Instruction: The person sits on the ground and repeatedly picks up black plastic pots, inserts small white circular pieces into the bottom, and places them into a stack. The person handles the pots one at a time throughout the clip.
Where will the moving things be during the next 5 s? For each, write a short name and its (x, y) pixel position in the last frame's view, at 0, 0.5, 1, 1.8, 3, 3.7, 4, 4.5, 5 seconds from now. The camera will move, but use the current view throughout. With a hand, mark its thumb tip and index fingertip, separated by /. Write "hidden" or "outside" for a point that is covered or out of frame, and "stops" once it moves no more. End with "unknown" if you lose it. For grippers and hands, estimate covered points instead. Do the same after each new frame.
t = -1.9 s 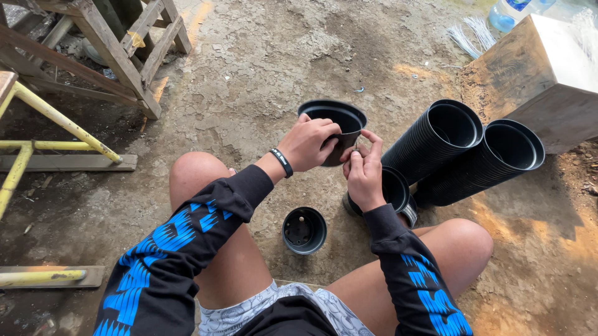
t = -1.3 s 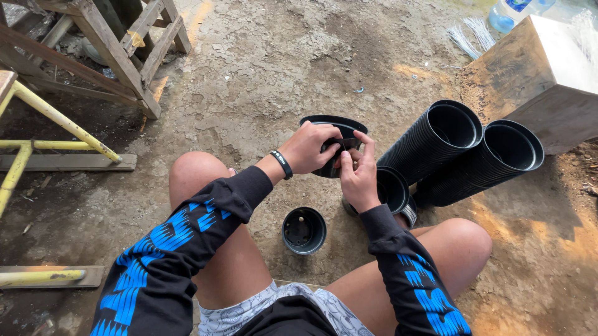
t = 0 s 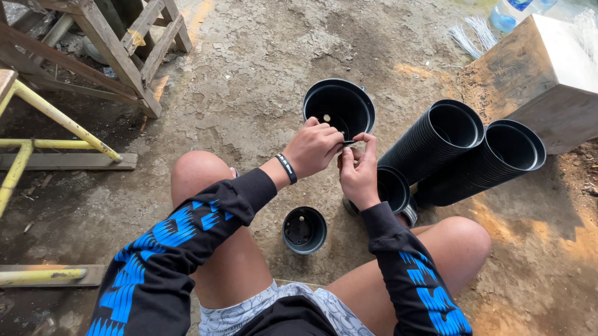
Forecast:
black plastic pot: (338, 112) (342, 109) (337, 114) (413, 173) (377, 193) stops
black plastic pot: (304, 230) (304, 230) (304, 230) (304, 230) (340, 165) (328, 161) (325, 160) (325, 159) (333, 129)
left hand: (341, 146)/(339, 144) (342, 146)/(341, 146) (338, 146)/(338, 145) (335, 223)/(342, 202) (339, 155)/(339, 142) (339, 145)/(339, 138) (339, 144)/(337, 140) stops
right hand: (345, 149)/(353, 138) (350, 144)/(359, 135) (348, 152)/(363, 144) (395, 175)/(401, 177) (364, 155)/(365, 143) (347, 155)/(353, 131) (346, 154)/(352, 133) (347, 154)/(352, 133) (345, 153)/(351, 139)

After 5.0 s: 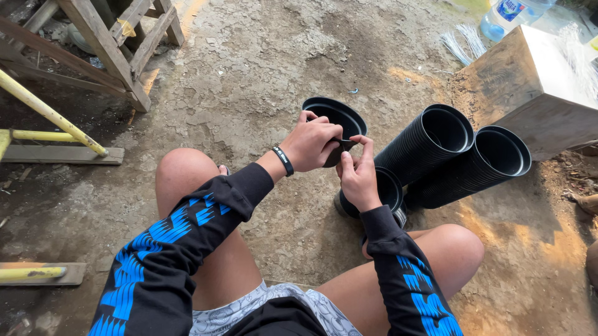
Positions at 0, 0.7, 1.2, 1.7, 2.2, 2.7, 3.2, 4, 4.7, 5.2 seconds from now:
black plastic pot: (334, 129) (343, 109) (327, 116) (327, 122) (329, 155) (343, 145) (338, 139) (327, 133) (330, 140) (333, 140)
small metal hand tool: (352, 154) (355, 153) (349, 151) (343, 154) (356, 160) (363, 164) (371, 158) (358, 161) (349, 160) (349, 159)
left hand: (335, 145)/(336, 143) (342, 146)/(343, 147) (333, 141)/(333, 140) (331, 141)/(332, 140) (339, 154)/(339, 149) (301, 138)/(316, 129) (308, 135)/(311, 133) (336, 157)/(334, 152) (334, 145)/(332, 141) (337, 148)/(335, 145)
right hand: (343, 153)/(350, 139) (350, 151)/(359, 142) (345, 152)/(349, 151) (345, 151)/(341, 159) (344, 158)/(348, 145) (354, 161)/(360, 156) (366, 159)/(367, 154) (347, 158)/(353, 141) (344, 156)/(357, 132) (344, 156)/(356, 133)

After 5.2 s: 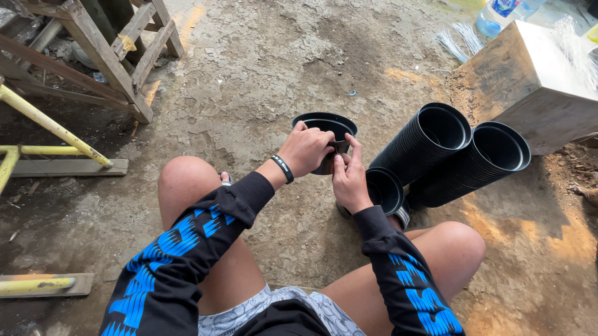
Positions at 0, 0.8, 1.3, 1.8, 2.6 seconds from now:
black plastic pot: (324, 141) (323, 138) (327, 117) (329, 114) (316, 121)
right hand: (338, 157)/(348, 134) (336, 159)/(345, 135) (334, 155)/(340, 145) (337, 150)/(341, 145) (333, 158)/(350, 139)

